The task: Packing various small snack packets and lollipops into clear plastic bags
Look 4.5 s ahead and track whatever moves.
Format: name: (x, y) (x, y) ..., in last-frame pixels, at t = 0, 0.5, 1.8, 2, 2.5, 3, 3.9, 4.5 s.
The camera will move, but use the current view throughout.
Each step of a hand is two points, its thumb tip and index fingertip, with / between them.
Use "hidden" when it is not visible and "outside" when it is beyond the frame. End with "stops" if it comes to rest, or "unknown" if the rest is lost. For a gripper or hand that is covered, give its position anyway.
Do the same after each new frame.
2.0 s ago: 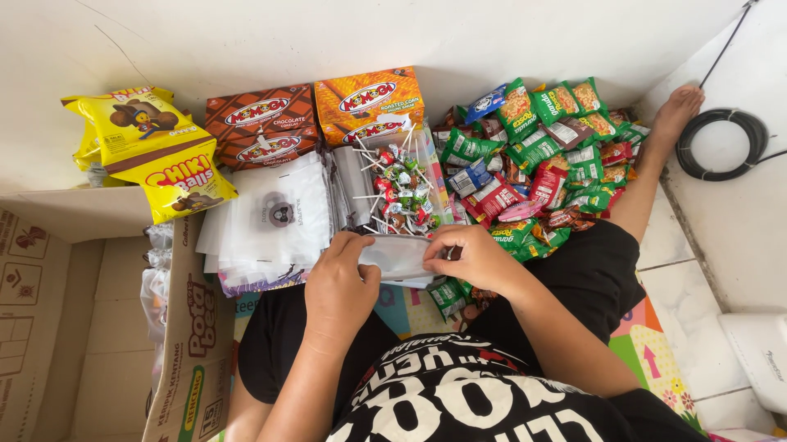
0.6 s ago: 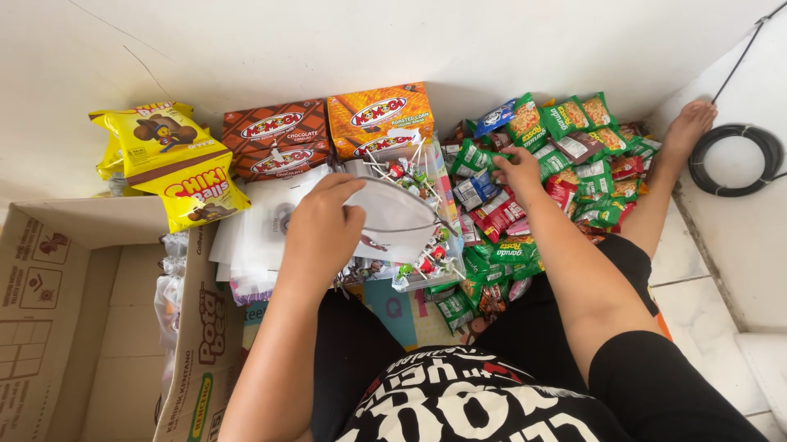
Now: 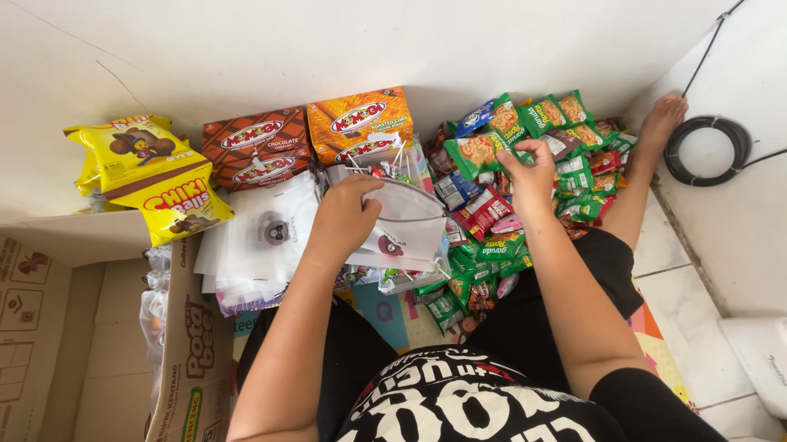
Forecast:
frosted drawstring bag with bear print: (401, 227) (402, 250) (409, 263) (408, 259) (403, 233) (355, 202) (413, 211) (389, 196)
green Garuda Rosta peanut packet: (481, 152) (403, 194) (413, 206) (405, 200) (419, 197) (419, 214) (395, 215) (378, 215)
left hand: (368, 201)/(383, 183) (404, 215)/(390, 201) (402, 223)/(391, 245) (386, 214)/(384, 239) (361, 211)/(369, 184) (400, 216)/(416, 188) (368, 215)/(378, 214) (375, 219)/(369, 207)
right hand: (501, 148)/(521, 145) (414, 196)/(420, 150) (444, 156)/(434, 171) (417, 183)/(413, 174) (427, 202)/(436, 180) (409, 229)/(413, 207) (442, 201)/(435, 210) (490, 169)/(446, 213)

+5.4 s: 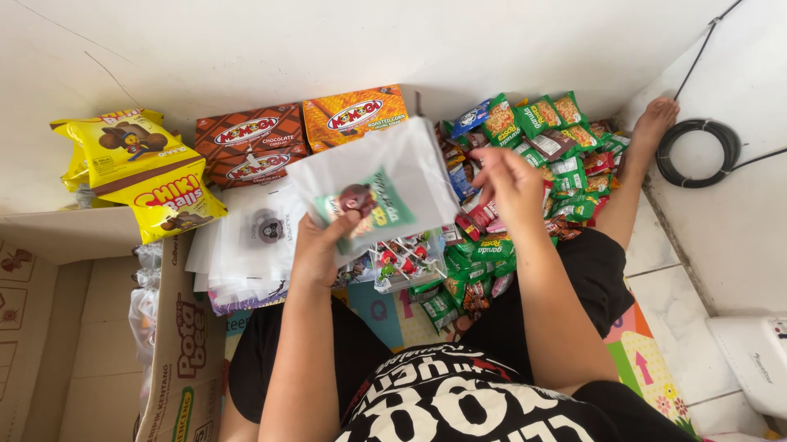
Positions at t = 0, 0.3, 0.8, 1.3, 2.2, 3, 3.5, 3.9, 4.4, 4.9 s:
frosted drawstring bag with bear print: (373, 185) (363, 188) (363, 193) (386, 218) (381, 210) (381, 210) (381, 210) (381, 210) (388, 217) (385, 216)
green Garuda Rosta peanut packet: (365, 209) (356, 208) (356, 211) (373, 226) (350, 223) (350, 223) (350, 223) (350, 223) (369, 230) (371, 230)
blue Hello Panda packet: (462, 180) (457, 177) (458, 183) (486, 162) (393, 204) (407, 236) (410, 236) (412, 237) (499, 168) (497, 180)
left hand: (359, 215)/(350, 202) (350, 211)/(340, 197) (353, 214)/(341, 203) (375, 231)/(320, 184) (359, 209)/(380, 196) (375, 216)/(391, 228) (374, 213)/(400, 209) (380, 212)/(402, 212) (450, 225)/(435, 204) (439, 215)/(441, 187)
right hand: (489, 155)/(476, 152) (454, 183)/(462, 159) (454, 193)/(466, 175) (481, 172)/(494, 160) (437, 209)/(422, 213) (426, 206)/(419, 229) (433, 201)/(414, 229) (412, 217)/(414, 193) (508, 169)/(518, 163) (509, 178)/(516, 172)

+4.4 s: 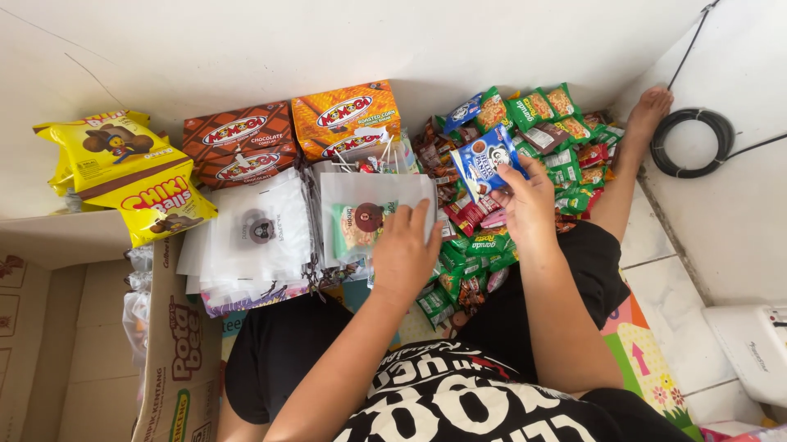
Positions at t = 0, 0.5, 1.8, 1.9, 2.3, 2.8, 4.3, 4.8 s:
frosted drawstring bag with bear print: (374, 216) (374, 215) (358, 217) (355, 218) (352, 222) (390, 222) (402, 211) (398, 215)
green Garuda Rosta peanut packet: (359, 228) (363, 229) (351, 231) (347, 231) (342, 238) (368, 242) (382, 223) (378, 228)
blue Hello Panda packet: (488, 165) (485, 177) (410, 194) (404, 194) (397, 201) (380, 213) (384, 198) (380, 202)
left hand: (440, 222)/(425, 202) (430, 212)/(432, 184) (418, 228)/(416, 192) (420, 231)/(417, 193) (419, 235)/(414, 194) (447, 243)/(458, 215) (395, 216)/(371, 188) (391, 219)/(371, 197)
right hand: (498, 165)/(509, 159) (500, 174)/(507, 168) (429, 208)/(432, 199) (426, 211)/(428, 203) (429, 215)/(428, 207) (422, 219)/(414, 213) (393, 208)/(408, 171) (394, 236)/(399, 196)

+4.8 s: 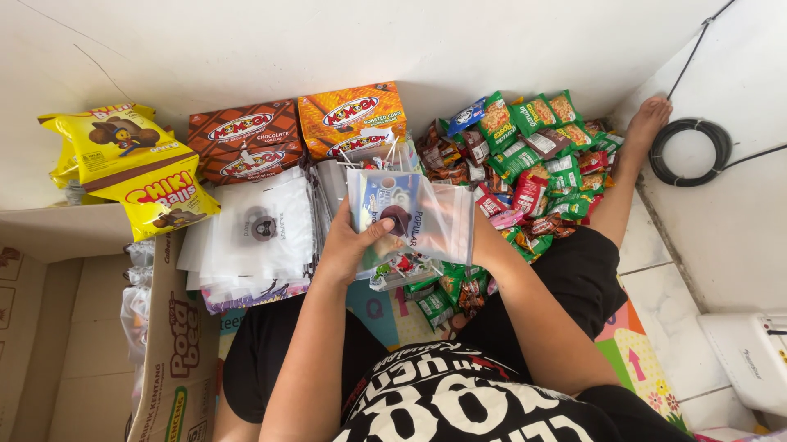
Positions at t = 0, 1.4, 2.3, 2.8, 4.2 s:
frosted drawstring bag with bear print: (409, 216) (415, 229) (390, 182) (405, 193) (406, 215)
green Garuda Rosta peanut packet: (385, 230) (393, 252) (394, 223) (411, 221) (416, 237)
blue Hello Panda packet: (387, 204) (383, 213) (356, 204) (382, 231) (384, 243)
left hand: (398, 220)/(378, 199) (403, 239)/(380, 204) (367, 209)/(351, 200) (370, 227)/(365, 210) (409, 258)/(395, 249)
right hand: (401, 238)/(406, 198) (422, 238)/(420, 215) (478, 161)/(493, 142) (404, 240)/(413, 207) (447, 179)/(444, 179)

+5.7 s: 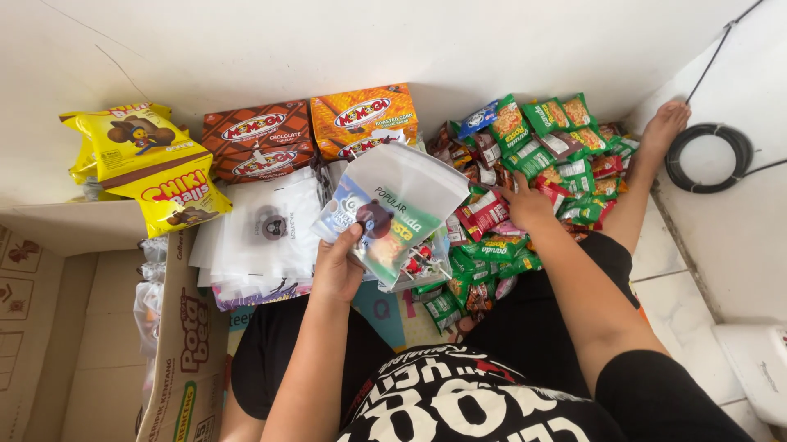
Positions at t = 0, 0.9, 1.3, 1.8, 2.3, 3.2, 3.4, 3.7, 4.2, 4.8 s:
small brown Momogi packet: (507, 184) (442, 207) (421, 236) (418, 243) (418, 241) (460, 188) (476, 155) (457, 172) (455, 185) (444, 219)
left hand: (357, 221)/(356, 207) (407, 227)/(394, 200) (389, 223)/(400, 240) (384, 224)/(389, 247) (378, 224)/(389, 249) (370, 216)/(350, 202) (372, 230)/(322, 206) (381, 234)/(320, 209) (388, 229)/(309, 199) (378, 243)/(339, 199)
right hand: (510, 206)/(501, 194) (459, 220)/(462, 185) (449, 207)/(445, 229) (452, 212)/(447, 243) (445, 206)/(447, 237) (462, 182)/(461, 177) (471, 160)/(481, 148) (447, 169)/(462, 159) (450, 188)/(457, 157) (456, 203)/(456, 198)

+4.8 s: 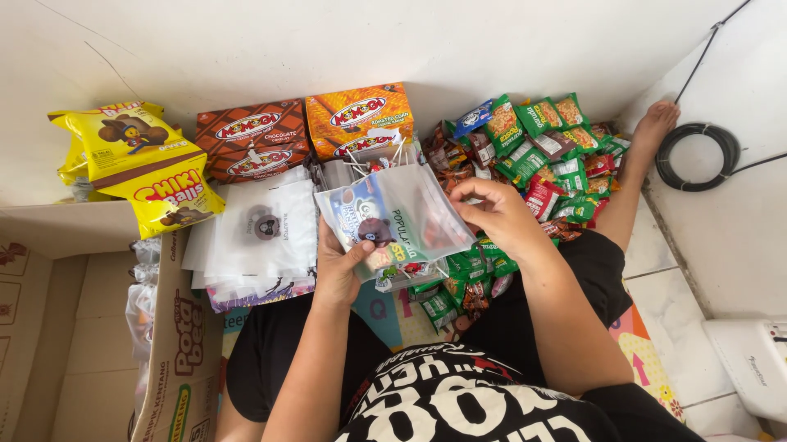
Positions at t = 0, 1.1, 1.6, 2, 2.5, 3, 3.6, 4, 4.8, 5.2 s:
frosted drawstring bag with bear print: (395, 221) (400, 219) (405, 226) (410, 233) (408, 231) (365, 219) (355, 244) (376, 243) (391, 235) (386, 217)
green Garuda Rosta peanut packet: (391, 247) (393, 251) (391, 259) (390, 264) (390, 265) (362, 260) (346, 286) (367, 273) (374, 278) (378, 264)
small brown Momogi packet: (440, 219) (414, 226) (407, 230) (409, 234) (398, 236) (354, 232) (345, 250) (370, 245) (379, 254) (384, 238)
red lollipop with white stick: hidden hidden hidden hidden hidden hidden (427, 213) (449, 251) (425, 227) (417, 220)
left hand: (374, 242)/(334, 199) (389, 238)/(349, 206) (388, 240)/(362, 211) (387, 237)/(360, 209) (381, 238)/(363, 213) (338, 225)/(339, 204) (333, 238)/(368, 216) (346, 238)/(372, 219) (363, 233)/(367, 209) (364, 234)/(357, 215)
right hand: (451, 202)/(451, 197) (440, 207)/(448, 201) (451, 192)/(440, 194) (433, 232)/(435, 223) (440, 202)/(435, 198) (430, 242)/(418, 220) (422, 225)/(421, 204) (452, 262)/(443, 232) (419, 246)/(401, 239) (434, 206)/(428, 208)

